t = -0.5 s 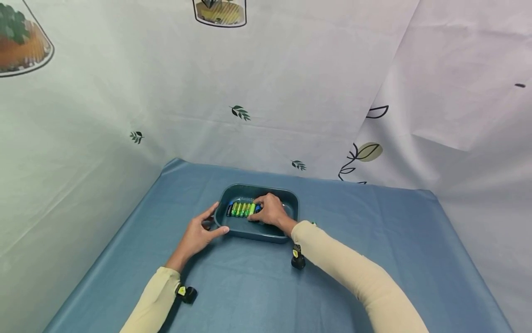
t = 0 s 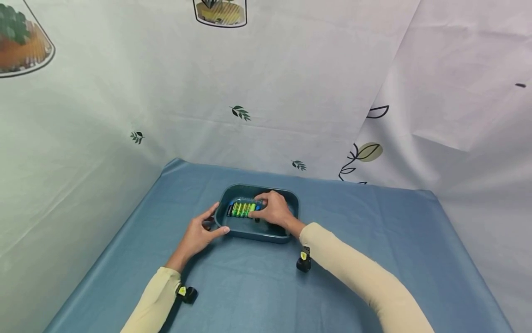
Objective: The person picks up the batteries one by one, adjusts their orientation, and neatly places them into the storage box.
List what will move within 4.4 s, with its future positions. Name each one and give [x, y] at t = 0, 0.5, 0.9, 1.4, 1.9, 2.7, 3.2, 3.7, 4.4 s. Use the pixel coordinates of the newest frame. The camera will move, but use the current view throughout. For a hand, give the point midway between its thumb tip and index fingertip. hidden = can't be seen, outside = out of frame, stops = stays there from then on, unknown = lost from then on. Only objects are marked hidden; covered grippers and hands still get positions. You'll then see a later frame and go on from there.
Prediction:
yellow and green battery: hidden [315, 230] [315, 230] [315, 230] [315, 230] [317, 228] [318, 214] [306, 202] [284, 197]
right hand: [247, 209] [279, 201] [314, 212] [312, 226] [311, 228] [312, 231] [313, 217] [301, 204] [279, 198]

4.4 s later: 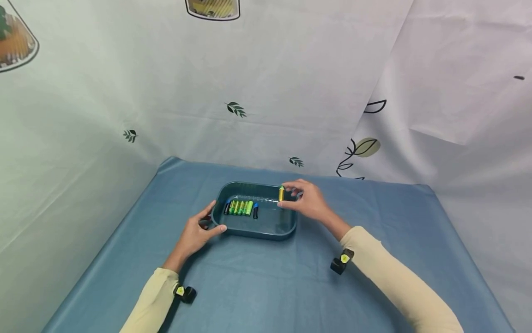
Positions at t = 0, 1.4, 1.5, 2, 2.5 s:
yellow and green battery: [281, 194] [261, 201] [262, 202] [261, 207] [261, 210]
right hand: [276, 196] [254, 203] [254, 204] [255, 209] [254, 212]

